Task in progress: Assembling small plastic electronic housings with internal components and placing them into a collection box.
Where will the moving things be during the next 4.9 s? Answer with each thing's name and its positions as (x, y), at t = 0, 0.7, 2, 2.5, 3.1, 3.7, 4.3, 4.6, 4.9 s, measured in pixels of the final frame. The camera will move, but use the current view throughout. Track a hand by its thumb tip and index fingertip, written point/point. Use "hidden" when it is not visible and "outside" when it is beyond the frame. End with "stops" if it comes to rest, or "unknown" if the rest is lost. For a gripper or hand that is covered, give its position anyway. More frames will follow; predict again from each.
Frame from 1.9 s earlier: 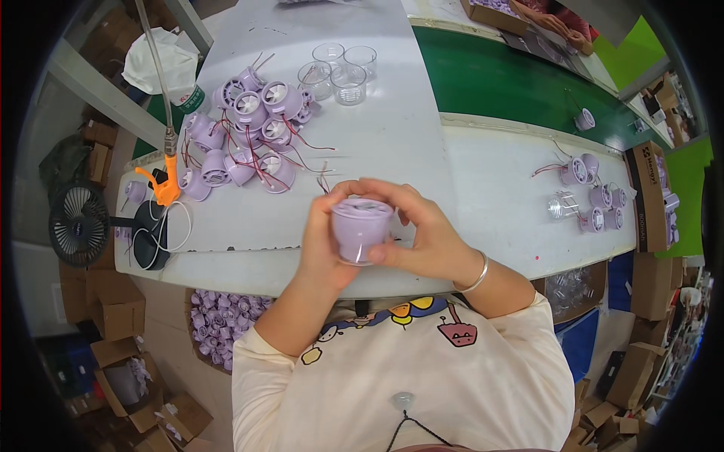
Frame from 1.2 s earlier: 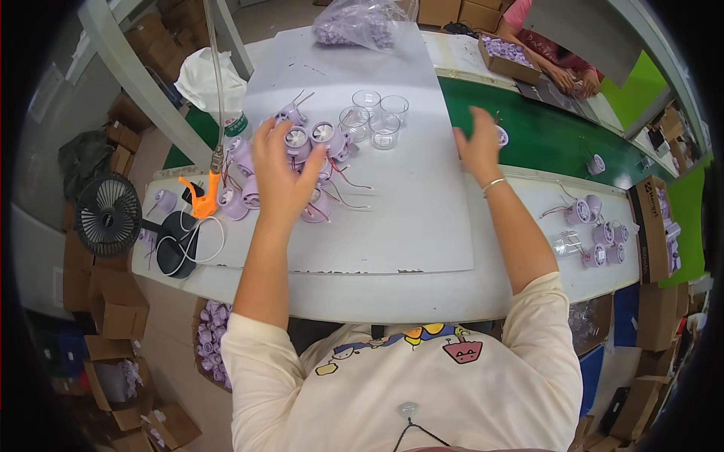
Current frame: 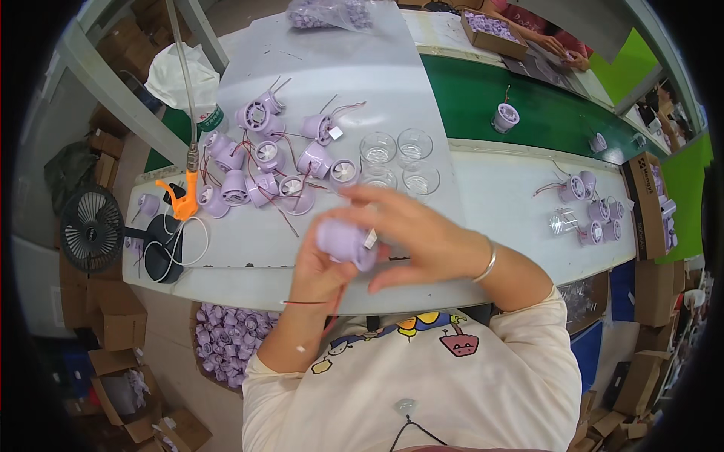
purple fan housing with wires: (345, 242) hidden (452, 278) (440, 293) (417, 265) (416, 262) (420, 259) (405, 251) (431, 241)
clear plastic cup cover: (377, 183) (377, 183) (390, 269) (397, 268) (385, 263) (394, 268) (399, 262) (386, 273) (407, 266)
left hand: (355, 265)/(349, 208) (387, 241)/(375, 222) (367, 253)/(388, 226) (397, 273)/(399, 237) (333, 248)/(377, 219) (344, 303)/(369, 219) (428, 277)/(401, 233) (343, 220)/(375, 217) (361, 220)/(381, 214)
right hand: (374, 282)/(347, 223) (416, 266)/(421, 259) (422, 265)/(419, 265) (404, 285)/(402, 285) (399, 291)/(403, 235) (421, 271)/(388, 216) (416, 247)/(388, 210) (438, 239)/(391, 224) (390, 289)/(386, 241)

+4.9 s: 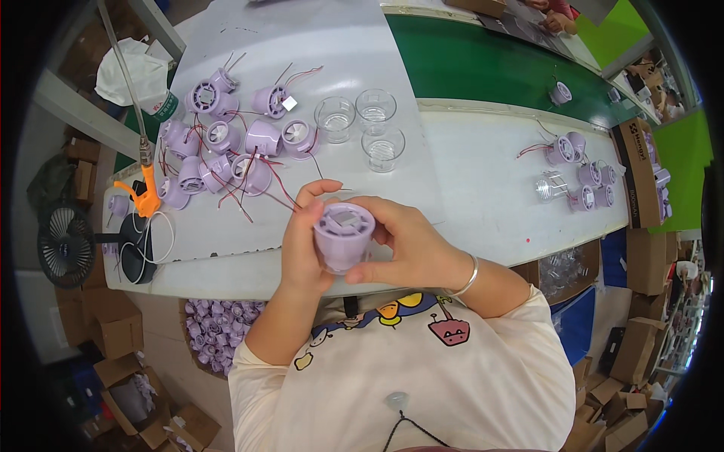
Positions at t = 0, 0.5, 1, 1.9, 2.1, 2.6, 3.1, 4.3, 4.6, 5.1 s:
purple fan housing with wires: (344, 233) (449, 75) (557, 102) stops
purple fan housing with wires: (262, 138) (262, 138) (262, 138) (262, 138) (262, 138) (295, 212) (399, 298) (422, 275) (422, 278) (394, 297)
clear plastic cup cover: (342, 257) (446, 85) (553, 109) stops
clear plastic cup cover: (382, 148) (382, 148) (382, 148) (382, 148) (382, 148) (382, 148) (382, 148) (368, 241) (370, 248) (362, 256)
left hand: (314, 197)/(339, 187) (314, 152)/(291, 124) (380, 186)/(356, 152) (250, 185)/(234, 179) (238, 175)/(233, 178) (272, 201)/(268, 207) (334, 276)/(331, 268) (394, 271)/(356, 209) (394, 279)/(366, 230) (349, 265)/(356, 228)
right hand: (351, 272)/(345, 217) (432, 83)/(455, 73) (372, 148)/(367, 138) (455, 111)/(459, 85) (450, 115)/(455, 87) (328, 213)/(321, 170) (363, 274)/(364, 268) (391, 250)/(385, 244) (394, 261)/(385, 254) (377, 269)/(353, 253)

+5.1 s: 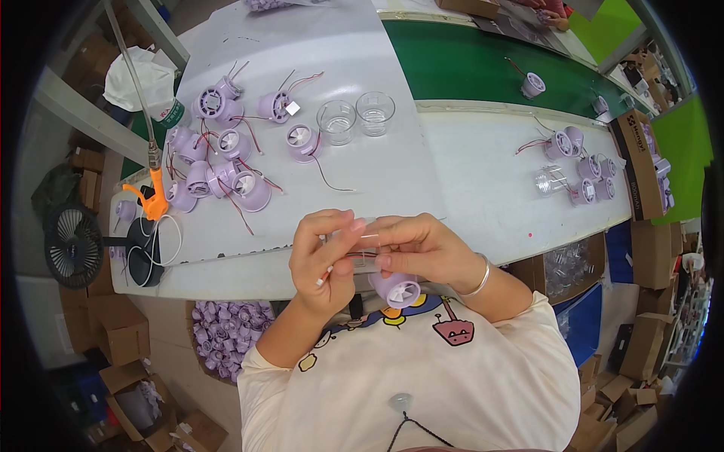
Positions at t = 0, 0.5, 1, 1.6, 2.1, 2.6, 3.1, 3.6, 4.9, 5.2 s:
purple fan housing with wires: (396, 287) (365, 260) (377, 230) (347, 265) (352, 242) (333, 226) (453, 74) (488, 72) stops
purple fan housing with wires: (251, 190) (251, 190) (251, 190) (251, 190) (251, 190) (251, 190) (245, 190) (335, 213) (375, 220) (361, 231)
purple fan housing with wires: (224, 179) (224, 179) (224, 179) (224, 179) (224, 179) (224, 179) (224, 179) (224, 179) (246, 186) (246, 187)
clear plastic cup cover: (364, 245) (339, 245) (335, 258) (345, 267) (347, 251) (343, 248) (414, 164) (484, 80) stops
left hand: (351, 257)/(358, 221) (317, 290)/(328, 222) (291, 281)/(285, 184) (291, 278)/(338, 189) (352, 216)/(350, 187) (299, 193)/(337, 186) (264, 197)/(237, 184) (325, 239)/(304, 189) (273, 198)/(281, 188) (286, 200)/(287, 193)
right hand: (380, 262)/(356, 247) (382, 250)/(355, 234) (380, 262)/(378, 193) (390, 274)/(350, 213) (384, 220)/(355, 178) (356, 255)/(354, 180) (441, 89)/(468, 65) (315, 243)/(315, 183) (381, 241)/(376, 208) (366, 249)/(356, 216)

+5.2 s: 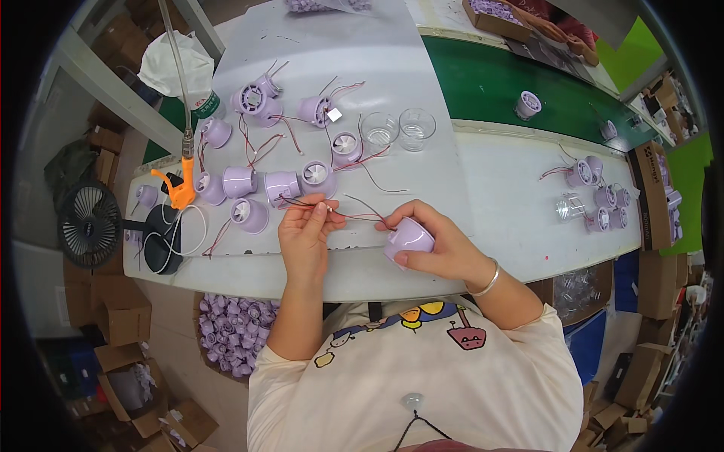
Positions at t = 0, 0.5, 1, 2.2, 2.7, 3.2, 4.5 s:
purple fan housing with wires: (409, 243) (390, 229) (406, 227) (471, 221) (494, 224) (487, 223) (417, 249)
purple fan housing with wires: (282, 188) (296, 206) (283, 183) stops
clear plastic cup cover: (379, 132) (379, 132) (379, 132) (379, 132) (327, 144) (324, 208) (391, 236)
left hand: (321, 204)/(322, 197) (337, 211)/(340, 204) (318, 216)/(332, 205) (395, 151)/(358, 111) (313, 155)/(306, 113) (286, 178)/(330, 139) (363, 232)/(390, 206)
right hand: (399, 259)/(392, 226) (388, 238)/(373, 204) (403, 245)/(390, 207) (463, 203)/(465, 203) (483, 199)/(485, 198) (479, 195)/(481, 194) (423, 234)/(420, 207)

